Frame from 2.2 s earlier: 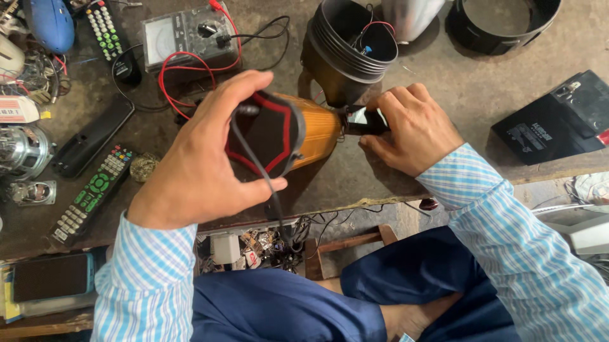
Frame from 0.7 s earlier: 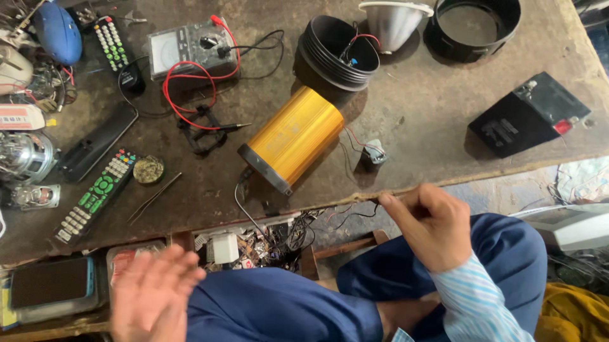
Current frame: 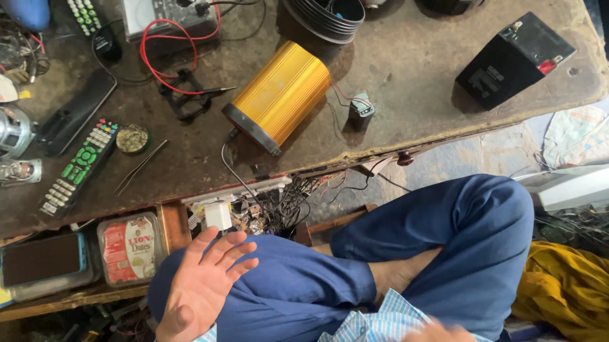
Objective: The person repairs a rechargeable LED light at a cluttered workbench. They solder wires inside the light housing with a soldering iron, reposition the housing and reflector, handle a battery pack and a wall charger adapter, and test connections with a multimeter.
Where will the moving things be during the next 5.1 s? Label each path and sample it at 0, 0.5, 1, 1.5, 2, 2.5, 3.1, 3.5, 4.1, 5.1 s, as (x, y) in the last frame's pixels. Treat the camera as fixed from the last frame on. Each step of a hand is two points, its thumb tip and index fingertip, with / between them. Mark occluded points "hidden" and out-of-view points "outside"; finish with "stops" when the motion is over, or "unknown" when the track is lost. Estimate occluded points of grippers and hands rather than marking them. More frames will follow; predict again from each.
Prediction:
yellow-handled soldering iron: hidden hidden hidden (498, 219) (564, 163) (441, 190) (404, 174) (399, 170) (410, 168) (416, 177)
left hand: (185, 307)/(216, 225) (187, 305)/(218, 226) (335, 107)/(333, 66) (347, 78)/(354, 70) (345, 89)/(347, 84) (336, 86)/(339, 87) (332, 88)/(333, 88) (332, 86)/(335, 87) (334, 85)/(337, 84) (331, 99)/(331, 96)
right hand: (367, 309)/(378, 307) (390, 139)/(402, 136) (372, 133)/(371, 146) (486, 253)/(479, 225) (561, 233)/(604, 181) (459, 207)/(466, 201) (410, 196)/(427, 172) (403, 192)/(418, 167) (418, 191)/(432, 170) (431, 193)/(441, 175)

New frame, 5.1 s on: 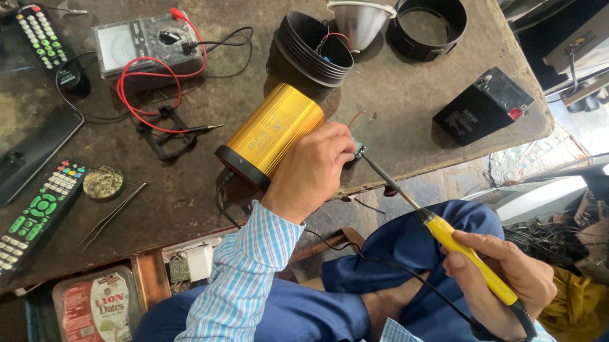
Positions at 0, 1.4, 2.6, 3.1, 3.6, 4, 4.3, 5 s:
small black battery: (356, 153) (344, 159) (344, 159) (368, 155) (428, 85) (418, 87) stops
large black battery with red terminal: (483, 106) (483, 106) (483, 106) (483, 106) (483, 106) (505, 105) (460, 136) (450, 133)
yellow-handled soldering iron: (440, 229) (428, 239) (590, 233) outside outside outside outside (556, 132)
left hand: (352, 154)/(352, 151) outside (274, 234)/(255, 229) (428, 157)/(407, 160) (493, 85)/(469, 73) (573, 125)/(533, 77) (512, 147)/(465, 121) (378, 150)/(372, 135)
right hand: (457, 245)/(465, 228) (437, 282)/(445, 237) (572, 308)/(557, 261) outside outside outside (587, 220)/(607, 232) (473, 166)/(512, 168)

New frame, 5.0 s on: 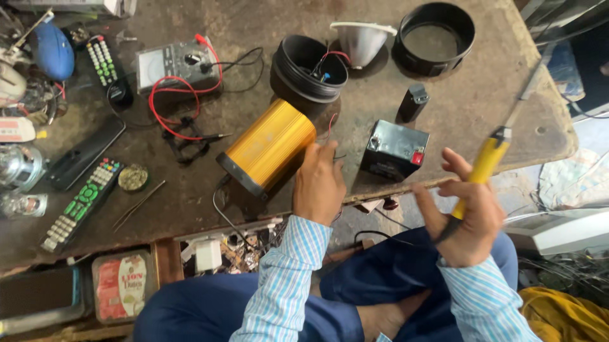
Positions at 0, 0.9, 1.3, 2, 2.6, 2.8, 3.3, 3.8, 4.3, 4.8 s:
large black battery with red terminal: (394, 151) (368, 141) (370, 147) stops
yellow-handled soldering iron: (490, 155) (425, 127) (500, 153) (484, 193) (423, 185) (420, 183) (426, 152) (418, 138) (424, 144) (436, 159)
left hand: (340, 163)/(335, 149) (318, 128)/(315, 119) (334, 131)/(333, 128) (335, 133)/(335, 133) (331, 132)/(332, 131) (329, 132)/(331, 131) (330, 132)/(331, 131) (331, 134)/(332, 132) (332, 136)/(334, 134) (336, 136)/(337, 135)
right hand: (416, 183)/(448, 187) (363, 161)/(394, 158) (484, 208)/(518, 164) (523, 220)/(526, 208) (445, 199)/(445, 180) (443, 197)/(443, 181) (453, 164)/(447, 152) (441, 146)/(436, 137) (446, 158)/(439, 142) (469, 175)/(464, 161)

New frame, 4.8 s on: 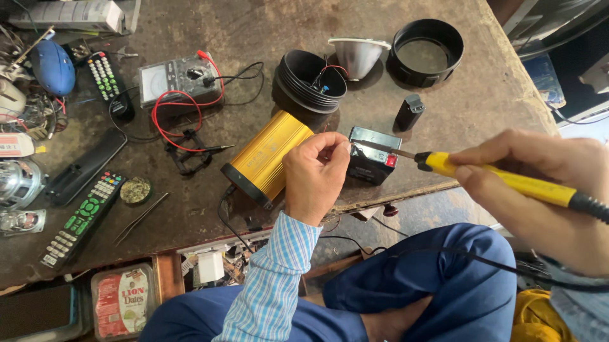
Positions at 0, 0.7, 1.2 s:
yellow-handled soldering iron: (442, 163) (542, 206) (552, 198)
right hand: (474, 177)/(467, 164) (579, 225)/(567, 214) (592, 220)/(579, 209)

